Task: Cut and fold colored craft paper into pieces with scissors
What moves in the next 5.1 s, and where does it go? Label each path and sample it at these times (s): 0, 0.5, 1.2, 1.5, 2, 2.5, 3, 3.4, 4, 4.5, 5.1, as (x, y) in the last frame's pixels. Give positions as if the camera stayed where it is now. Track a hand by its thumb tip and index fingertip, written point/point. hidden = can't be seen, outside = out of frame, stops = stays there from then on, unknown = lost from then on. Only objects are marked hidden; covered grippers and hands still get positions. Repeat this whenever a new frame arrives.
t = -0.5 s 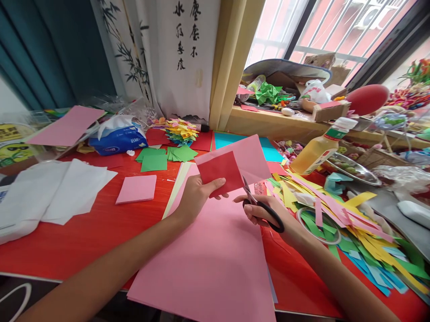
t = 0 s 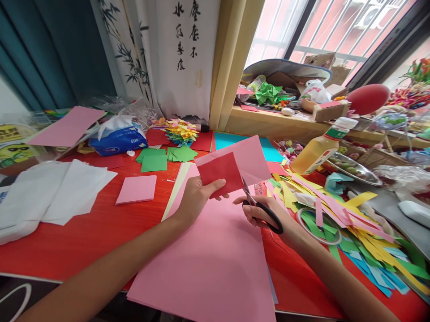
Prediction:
red paper square: (221, 174) (221, 174) (221, 173) (221, 173) (223, 177) (225, 180) (227, 181) (229, 183) stops
small pink paper sheets: (242, 162) (242, 161) (241, 160) (241, 160) (243, 164) (244, 167) (245, 169) (247, 171) (249, 172) stops
left hand: (226, 179)/(230, 187) (226, 178)/(230, 186) (225, 178)/(229, 187) (226, 177)/(230, 186) (229, 181)/(232, 190) (229, 183)/(234, 197) (231, 185)/(235, 198) (232, 187)/(236, 200) (233, 189)/(236, 204) (234, 191)/(236, 206) (233, 188)/(235, 202)
right hand: (241, 206)/(238, 209) (241, 206)/(251, 219) (244, 205)/(251, 218) (242, 205)/(251, 218) (242, 205)/(252, 219) (241, 203)/(254, 220) stops

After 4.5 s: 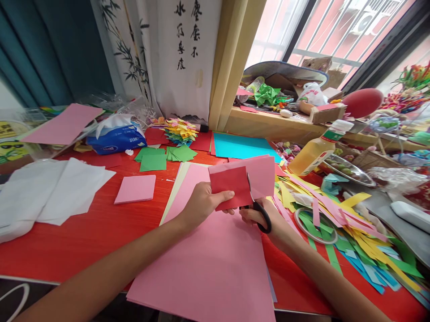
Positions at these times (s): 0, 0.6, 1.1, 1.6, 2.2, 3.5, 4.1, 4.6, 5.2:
black-handled scissors: (257, 208) (256, 207) (259, 207) (261, 206) (276, 196) (259, 205) stops
red paper square: (230, 188) (230, 185) (219, 178) (223, 180) (218, 177) (232, 191) stops
small pink paper sheets: (251, 175) (250, 173) (241, 170) (247, 171) (235, 169) (252, 177) stops
left hand: (235, 191)/(236, 206) (233, 188)/(235, 202) (222, 182)/(221, 192) (226, 186)/(225, 193) (221, 180)/(221, 191) (237, 196)/(239, 207) (237, 196)/(237, 209) (236, 196)/(238, 211) (236, 198)/(236, 215)
right hand: (242, 213)/(253, 220) (243, 208)/(255, 222) (247, 206)/(244, 217) (249, 205)/(254, 225) (268, 193)/(270, 213) (245, 196)/(250, 217) (243, 198)/(253, 220) stops

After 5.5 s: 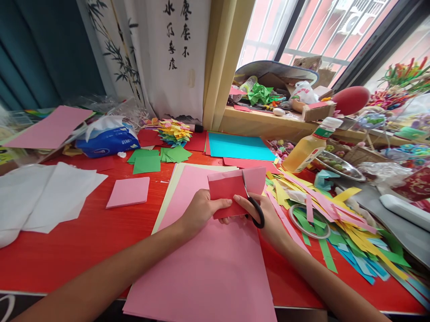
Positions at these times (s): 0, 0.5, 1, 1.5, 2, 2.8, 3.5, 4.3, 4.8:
black-handled scissors: (251, 203) (251, 202) (249, 199) (251, 196) (260, 193) (249, 205) (250, 208) stops
red paper square: (228, 195) (229, 197) (229, 198) (223, 213) (226, 191) (207, 169) (215, 174) (215, 176) (217, 178)
small pink paper sheets: (246, 180) (238, 176) (230, 178) (231, 192) (243, 186) (223, 162) (233, 168) (233, 170) (235, 172)
left hand: (232, 200)/(230, 218) (232, 202)/(233, 218) (234, 202)/(232, 215) (224, 216)/(224, 215) (232, 196)/(235, 201) (214, 172)/(216, 180) (223, 179)/(225, 186) (222, 181)/(224, 190) (224, 183)/(224, 193)
right hand: (235, 197)/(248, 213) (236, 198)/(248, 213) (235, 197)/(245, 212) (236, 200)/(242, 199) (242, 196)/(252, 196) (238, 205)/(228, 196) (236, 204)/(231, 207) (234, 206)/(239, 218) (232, 206)/(239, 217)

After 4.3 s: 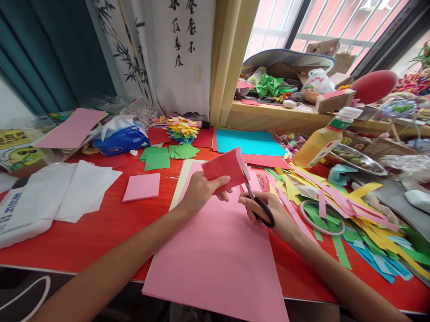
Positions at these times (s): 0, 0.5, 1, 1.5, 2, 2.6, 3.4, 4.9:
red paper square: (224, 171) (225, 172) (226, 175) (230, 178) (231, 179) (232, 180) (234, 183) (236, 188)
small pink paper sheets: (241, 165) (243, 166) (244, 168) (248, 171) (250, 172) (249, 172) (250, 175) (252, 180)
left hand: (231, 176)/(232, 185) (232, 177)/(232, 187) (234, 180)/(233, 192) (237, 182)/(236, 195) (241, 185)/(240, 194) (239, 185)/(238, 197) (240, 188)/(236, 205) (242, 195)/(238, 213)
right hand: (242, 200)/(248, 212) (241, 200)/(247, 211) (241, 199)/(247, 210) (240, 198)/(248, 210) (241, 197)/(255, 212) stops

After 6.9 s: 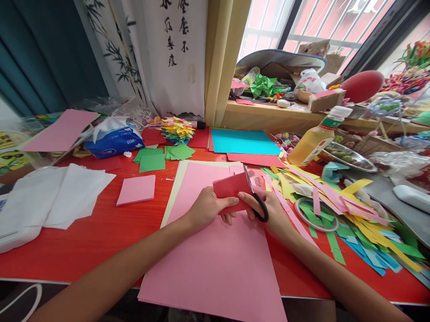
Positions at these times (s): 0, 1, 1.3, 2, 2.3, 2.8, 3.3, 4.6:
black-handled scissors: (255, 197) (233, 219) (247, 225) stops
red paper square: (232, 191) (212, 173) (219, 176) (231, 178) (231, 179) (231, 176) (234, 176) (230, 185)
small pink paper sheets: (235, 189) (222, 166) (227, 171) (245, 179) (246, 182) (245, 181) (244, 186) (238, 195)
left hand: (240, 198)/(237, 213) (220, 177)/(217, 191) (225, 181)/(216, 197) (223, 178)/(223, 180) (223, 177)/(216, 180) (221, 176)/(217, 178) (221, 176)/(216, 178) (228, 200)/(230, 168)
right hand: (242, 193)/(254, 212) (242, 224)/(228, 196) (243, 193)/(240, 188) (245, 189)/(238, 192) (246, 187)/(239, 191) (245, 189)/(240, 193) (245, 190)/(239, 194) (244, 192)/(241, 199)

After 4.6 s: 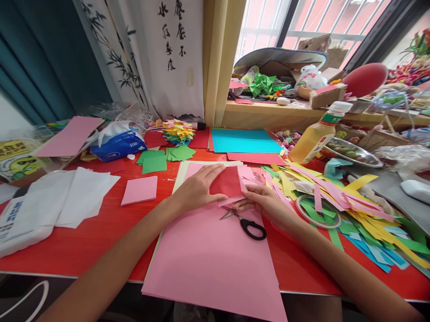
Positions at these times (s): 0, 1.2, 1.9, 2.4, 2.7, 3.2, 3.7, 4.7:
red paper square: (226, 183) (226, 203) (220, 211) stops
small pink paper sheets: (236, 193) (233, 184) (231, 177) (215, 173) (214, 174) (179, 181) (143, 187) (143, 187)
left hand: (227, 198)/(228, 167) (225, 193)/(227, 190) (221, 177)/(225, 176) (205, 172)/(207, 162) (207, 176)/(211, 166) unknown
right hand: (242, 190)/(240, 197) (241, 191)/(236, 194) (244, 188)/(235, 185) (222, 177)/(221, 163) (224, 177)/(222, 159) (229, 178)/(227, 158) (252, 172)/(250, 168) (254, 183)/(253, 168)

